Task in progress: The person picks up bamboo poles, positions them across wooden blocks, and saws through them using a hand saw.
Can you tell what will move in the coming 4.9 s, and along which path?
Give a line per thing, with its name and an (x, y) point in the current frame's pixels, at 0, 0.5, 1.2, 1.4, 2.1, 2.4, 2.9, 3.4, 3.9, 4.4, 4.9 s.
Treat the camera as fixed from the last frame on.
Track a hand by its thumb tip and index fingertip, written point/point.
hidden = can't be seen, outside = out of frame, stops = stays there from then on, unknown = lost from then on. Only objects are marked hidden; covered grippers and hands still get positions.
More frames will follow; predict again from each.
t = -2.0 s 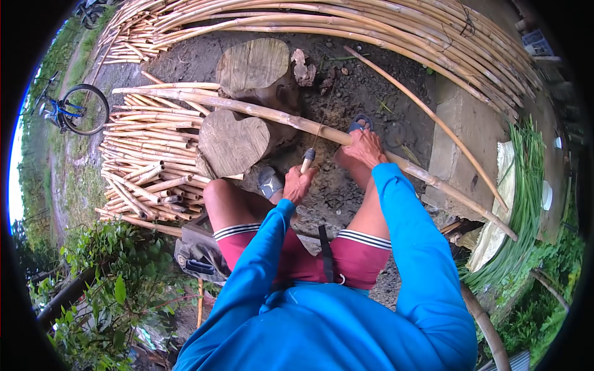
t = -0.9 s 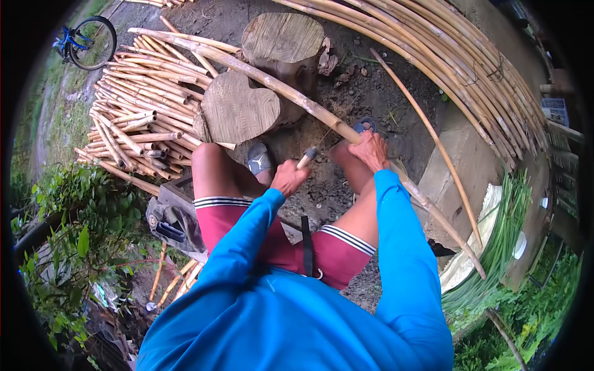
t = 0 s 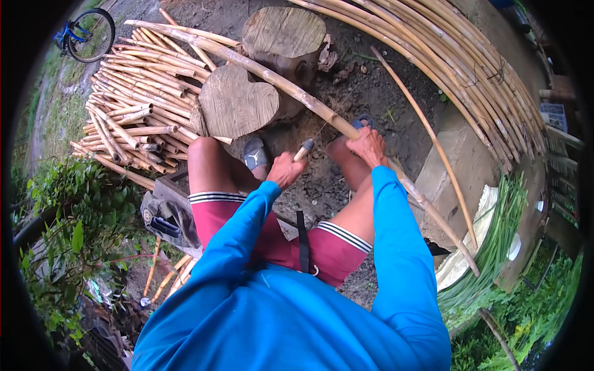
hand saw with wooden handle: (315, 137) (313, 138) (323, 128) (295, 163) (314, 139) (327, 122) (296, 163) (316, 135) (320, 134) (294, 166) (320, 128)
left hand: (305, 162)/(294, 165) (302, 158)/(291, 162) (311, 154)/(300, 163) (288, 187)/(280, 192) (303, 170)/(292, 173) (313, 156)/(301, 162) (288, 191)/(286, 192) (304, 175)/(292, 172) (306, 167)/(298, 166) (289, 190)/(282, 190) (309, 158)/(302, 164)

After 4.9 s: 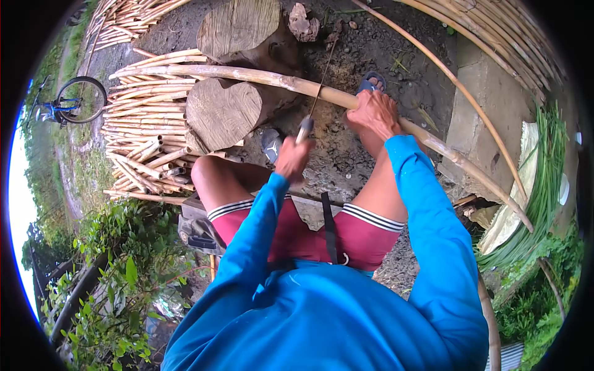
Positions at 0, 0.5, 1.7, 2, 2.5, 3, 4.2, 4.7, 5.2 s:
hand saw with wooden handle: (314, 107) (319, 101) (180, 155) (170, 146) (181, 156) (184, 143) (177, 154) (176, 147) (174, 144)
thick pale bamboo pole: (343, 98) (345, 99) (365, 120) (200, 146) (210, 163) (285, 110) (186, 80) (207, 77) (171, 79)
left hand: (311, 142)/(309, 149) (311, 147)/(305, 152) (204, 166)/(208, 175) (193, 161)/(199, 168) (195, 167)/(200, 167) (202, 164)/(204, 163) (195, 173)/(198, 168) (194, 168)/(196, 165) (191, 168)/(192, 164)
right hand: (358, 104)/(363, 98) (359, 113)/(364, 108) (385, 176)/(397, 173) (188, 150)/(199, 153) (249, 190)/(251, 172) (395, 272)/(405, 270) (208, 87)/(208, 71) (233, 91)/(254, 66) (212, 84)/(227, 67)

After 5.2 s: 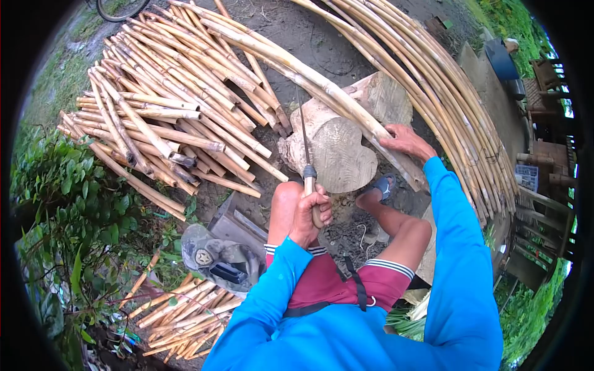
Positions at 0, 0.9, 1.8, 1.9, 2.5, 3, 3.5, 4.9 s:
hand saw with wooden handle: (307, 158) (303, 151) (299, 147) (303, 148) (326, 159) (348, 185) (326, 200) (295, 242)
thick pale bamboo pole: (320, 85) (347, 103) (363, 121) (370, 133) (368, 164) (371, 169) (359, 171) (271, 143)
tapered bamboo pole section: (314, 91) (314, 91) (344, 124) (345, 131) (348, 159) (351, 172) (324, 173) (239, 148)
left hand: (324, 198)/(321, 194) (313, 186)/(316, 183) (315, 188)/(313, 182) (317, 190)/(316, 185) (341, 200)/(339, 195) (366, 213)/(373, 212) (355, 226)/(365, 216) (346, 280)/(354, 233)
right hand: (381, 144)/(383, 136) (389, 150)/(392, 147) (437, 221)/(432, 210) (439, 235)/(447, 215) (415, 288)/(427, 271) (406, 307)/(419, 290) (405, 303)/(417, 286) (419, 241)/(427, 234)

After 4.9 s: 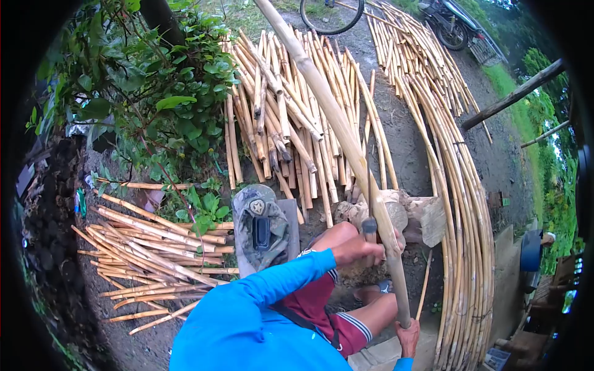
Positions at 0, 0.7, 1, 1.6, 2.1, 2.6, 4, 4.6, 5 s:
hand saw with wooden handle: (369, 218) (374, 316) (367, 333) (198, 261) (123, 255) (124, 234) (336, 265) (312, 249) (334, 249)
thick pale bamboo pole: (369, 181) (261, 244) (233, 293) (226, 241) (184, 259) hidden hidden hidden hidden
tapered bamboo pole section: (357, 167) (251, 244) (222, 294) (217, 239) (168, 255) hidden hidden hidden hidden
long golden bamboo pole: hidden hidden hidden hidden hidden hidden hidden (464, 262) (458, 232)
left hand: (381, 259)/(399, 236) (359, 330)/(373, 318) (382, 327)/(400, 312) (252, 276)/(257, 242) (135, 250)/(138, 250) (157, 227)/(156, 226) (326, 287)/(320, 286) (306, 273)/(304, 264) (335, 273)/(331, 273)
right hand: (396, 325)/(405, 325) (419, 321)/(427, 316) (432, 300)/(438, 292) (410, 266)/(417, 250) (268, 280)/(272, 263) (338, 283)/(335, 277) (368, 292)/(369, 290) (427, 277)/(425, 277) (456, 273)/(464, 269)

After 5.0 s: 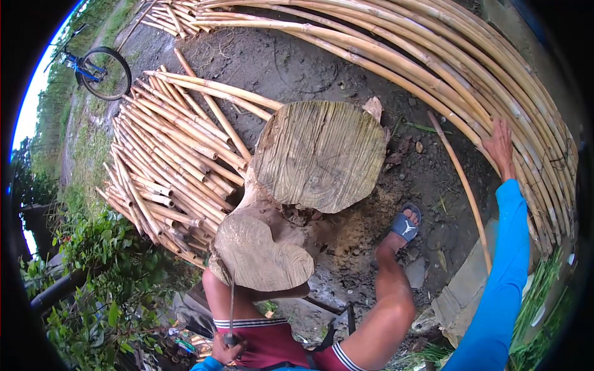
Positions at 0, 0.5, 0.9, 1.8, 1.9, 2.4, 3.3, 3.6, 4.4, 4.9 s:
hand saw with wooden handle: (231, 320) (242, 322) (245, 324) (245, 332) (247, 333) (240, 335) (249, 344) (247, 337) (241, 333) (240, 328)
long golden bamboo pole: (422, 76) (425, 79) (389, 81) outside outside (416, 324) (403, 288) (405, 294) stops
thin bamboo measuring stick: (469, 190) (469, 190) (469, 190) (469, 190) (469, 190) (469, 190) (469, 190) (469, 190) (469, 190) (488, 258)
left hand: (245, 344)/(241, 347) (246, 344)/(244, 347) (245, 346)/(241, 349) (253, 355)/(250, 358) (255, 356)/(251, 358) (254, 352)/(250, 347) (263, 356)/(256, 354) (260, 351)/(252, 346) (256, 343)/(241, 333) (252, 340)/(244, 338)
right hand: (487, 134)/(494, 117) (480, 151)/(486, 137) (476, 197)/(474, 185) outside outside (463, 364)/(469, 359) (438, 324)/(444, 317) (460, 306)/(452, 304) (449, 278)/(454, 275) (478, 257)/(489, 250)

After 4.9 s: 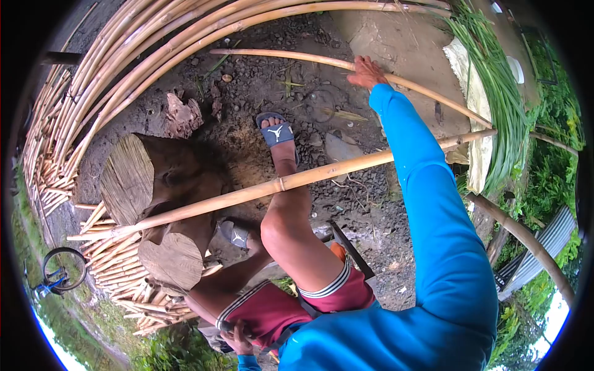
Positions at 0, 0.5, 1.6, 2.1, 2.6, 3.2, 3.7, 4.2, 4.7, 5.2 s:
hand saw with wooden handle: (219, 318) (218, 319) (225, 324) (224, 325) (226, 326) (218, 320) (216, 287) (223, 262) (205, 233) (208, 221)
thin bamboo measuring stick: (364, 70) (360, 94) (346, 116) (349, 122) (363, 127) (364, 133) (366, 126) (368, 122) (370, 124) (377, 118)
left hand: (235, 321)/(233, 324) (238, 321)/(238, 323) (245, 326)/(239, 325) (245, 326)/(239, 324) (248, 327)/(245, 329) (241, 325)/(234, 325) (241, 306)/(241, 300) (244, 283)/(247, 283) (224, 251)/(227, 260) (221, 241)/(227, 247)
right hand: (350, 80)/(357, 63) (355, 105)/(361, 97) (397, 162)/(411, 152) (398, 181)/(421, 167) (414, 142)/(429, 152) (410, 135)/(420, 137) (411, 134)/(418, 132) (411, 133)/(419, 129) (411, 133)/(418, 128) (409, 133)/(415, 132)

